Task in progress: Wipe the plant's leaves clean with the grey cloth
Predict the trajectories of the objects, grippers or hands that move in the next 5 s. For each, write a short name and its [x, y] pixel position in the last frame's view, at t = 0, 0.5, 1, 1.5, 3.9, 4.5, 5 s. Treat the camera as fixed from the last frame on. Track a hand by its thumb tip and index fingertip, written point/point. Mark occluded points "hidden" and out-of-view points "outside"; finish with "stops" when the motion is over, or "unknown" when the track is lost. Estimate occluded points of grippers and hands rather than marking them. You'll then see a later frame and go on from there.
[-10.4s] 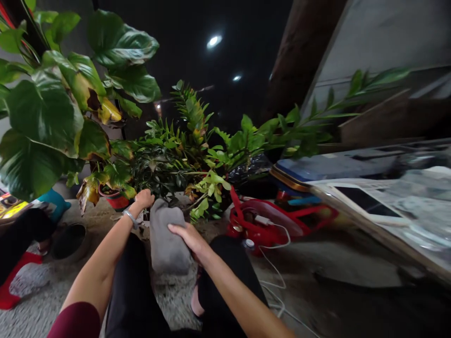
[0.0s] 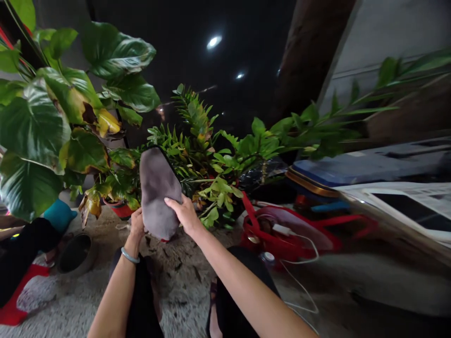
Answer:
grey cloth: [159, 193] [167, 231] [168, 234] [160, 236] [173, 207] [162, 205] [166, 211]
right hand: [167, 203]/[166, 199] [169, 227]/[167, 223] [168, 219]/[162, 217] unknown

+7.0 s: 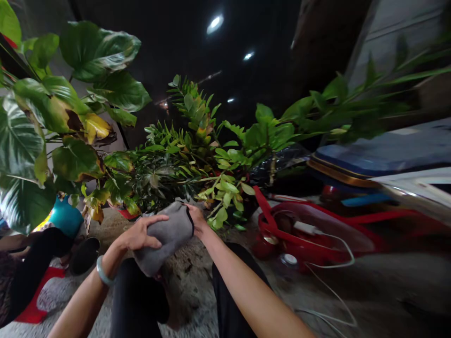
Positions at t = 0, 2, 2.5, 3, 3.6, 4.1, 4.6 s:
grey cloth: [165, 237] [160, 187] [160, 187] [156, 195] [155, 189] [155, 182] [159, 225]
left hand: [161, 245]/[169, 218] [160, 201]/[155, 177] [159, 203]/[155, 178] [155, 204]/[152, 177] [154, 202]/[150, 179] [151, 206]/[146, 176] [154, 230]/[154, 200]

